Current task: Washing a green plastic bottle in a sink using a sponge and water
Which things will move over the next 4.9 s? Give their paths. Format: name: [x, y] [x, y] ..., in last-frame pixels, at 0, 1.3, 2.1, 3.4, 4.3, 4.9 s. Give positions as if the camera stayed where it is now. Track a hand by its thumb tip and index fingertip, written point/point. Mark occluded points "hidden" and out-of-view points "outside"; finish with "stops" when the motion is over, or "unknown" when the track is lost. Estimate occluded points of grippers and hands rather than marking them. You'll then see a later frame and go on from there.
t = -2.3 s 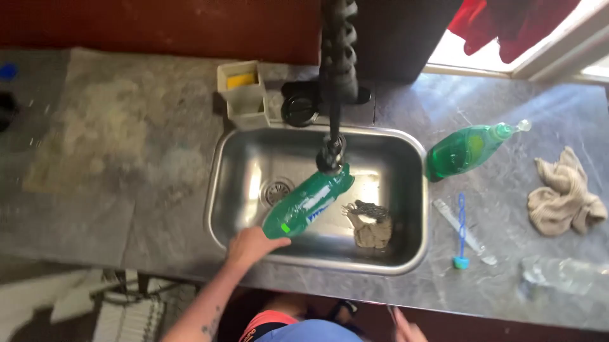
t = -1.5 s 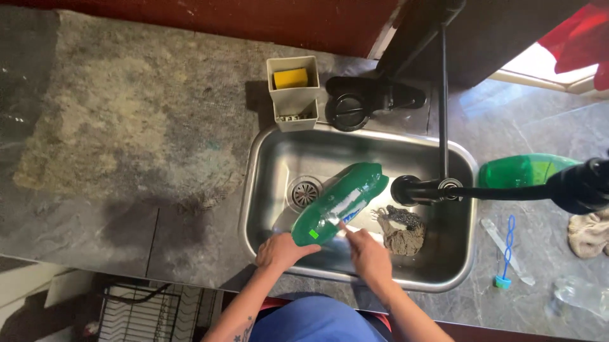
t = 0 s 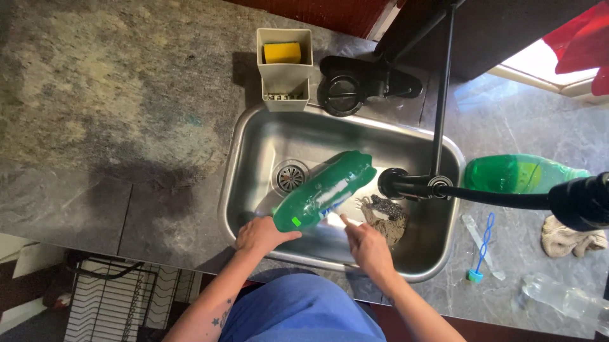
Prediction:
knife with wooden handle: [346, 222] [356, 222] [348, 225] [363, 212] [359, 211] [391, 166]
right hand: [349, 233]/[342, 221] [354, 233]/[349, 224] [350, 232]/[343, 218] [360, 223]/[354, 209] [359, 218]/[353, 204] [375, 159]/[379, 165]

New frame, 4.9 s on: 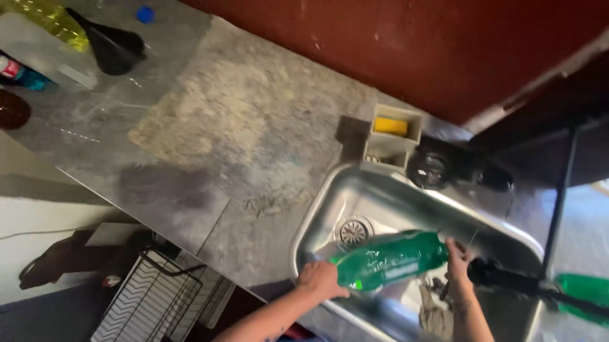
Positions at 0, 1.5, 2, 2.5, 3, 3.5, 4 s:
green plastic bottle with torn label: [390, 260] [285, 155] [290, 142] stops
knife with wooden handle: [464, 251] [338, 181] [294, 186] [291, 175] [293, 181] [295, 175] [298, 169]
left hand: [350, 295]/[329, 275] [251, 209]/[230, 173] [276, 178]/[263, 136] stops
right hand: [448, 239]/[450, 246] [335, 179]/[334, 174] [292, 195]/[288, 179] [297, 184]/[282, 160] [293, 188]/[280, 164] [298, 181]/[283, 159] [294, 189]/[282, 166]

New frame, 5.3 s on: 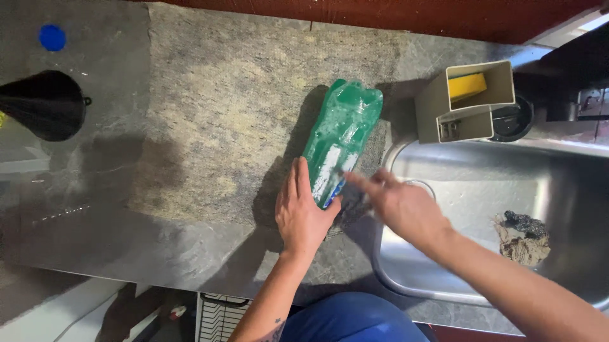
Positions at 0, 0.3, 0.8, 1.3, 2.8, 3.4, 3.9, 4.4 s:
knife with wooden handle: [365, 185] [368, 169] [359, 194] [362, 184] [358, 185] [355, 182] stops
right hand: [376, 198]/[348, 174] [377, 200]/[347, 174] [371, 202]/[344, 177] [372, 196]/[346, 174] [361, 195]/[344, 177] [363, 190]/[344, 169] [356, 191]/[339, 173] [354, 191]/[338, 171]

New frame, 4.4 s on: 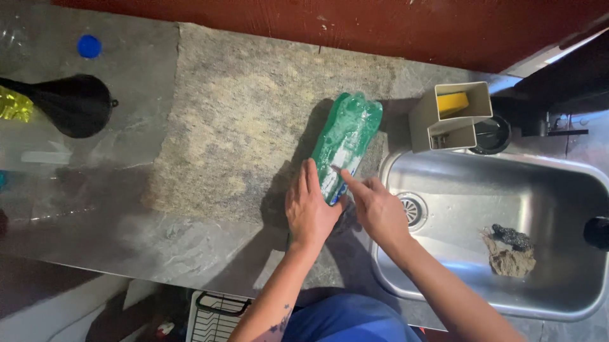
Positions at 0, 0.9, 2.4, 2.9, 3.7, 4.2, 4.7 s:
knife with wooden handle: [355, 183] [352, 187] [356, 165] [360, 180] [357, 188] [351, 207] [353, 205]
left hand: [342, 198]/[309, 160] [340, 195]/[308, 160] [341, 197]/[308, 160] [341, 198]/[308, 160] [339, 210]/[306, 166] [337, 206]/[302, 172] [337, 208]/[301, 173]
right hand: [356, 191]/[341, 173] [353, 194]/[337, 174] [353, 180]/[342, 163] [356, 185]/[343, 167] [354, 196]/[340, 177] [357, 211]/[336, 190] [361, 203]/[342, 190]

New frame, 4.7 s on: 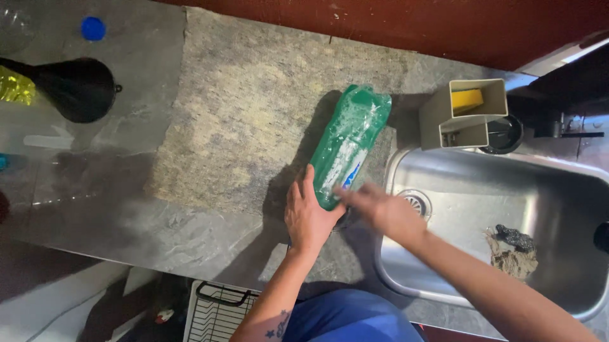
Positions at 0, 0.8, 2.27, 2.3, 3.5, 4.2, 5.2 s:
green plastic bottle with torn label: [347, 152] [337, 149] stops
knife with wooden handle: [360, 199] [349, 202] [373, 173] [372, 178] [397, 146] [388, 163] [368, 184]
left hand: [343, 202]/[308, 164] [332, 209]/[297, 165] stops
right hand: [368, 198]/[350, 183] [347, 206]/[332, 192] [363, 202]/[343, 182] [363, 201]/[344, 182] [364, 152]/[358, 147] [352, 169]/[349, 165] [350, 191]/[354, 189]

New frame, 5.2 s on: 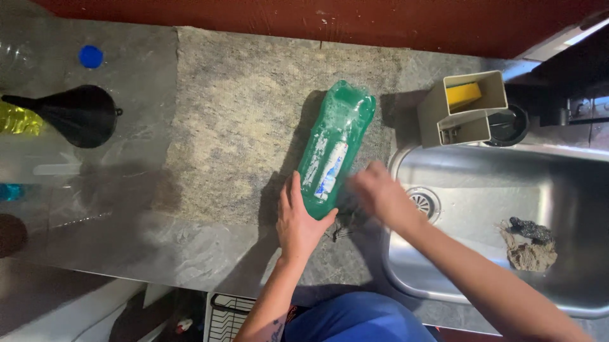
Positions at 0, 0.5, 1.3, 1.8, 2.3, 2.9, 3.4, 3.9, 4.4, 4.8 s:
green plastic bottle with torn label: [333, 153] [333, 151] [331, 146] [333, 150] [331, 146] [333, 147] [335, 146] [334, 141] stops
knife with wooden handle: [369, 188] [370, 183] [386, 140] [369, 170] [370, 164] [363, 200] [368, 141] [363, 148] [367, 149] [363, 170]
left hand: [333, 212]/[293, 172] [333, 212]/[294, 172] [331, 209]/[291, 169] [332, 210]/[293, 169] [333, 209]/[293, 169] [332, 208]/[294, 168] [343, 191]/[300, 151] [336, 183]/[298, 148] [337, 182]/[298, 148] [339, 189]/[301, 151]
right hand: [352, 196]/[356, 194] [348, 190]/[355, 187] [373, 153]/[378, 159] [348, 182]/[347, 176] [345, 199]/[348, 191] [341, 203]/[343, 199] [353, 140]/[354, 132] [347, 153]/[347, 154] [344, 162]/[339, 163] [349, 172]/[349, 172]

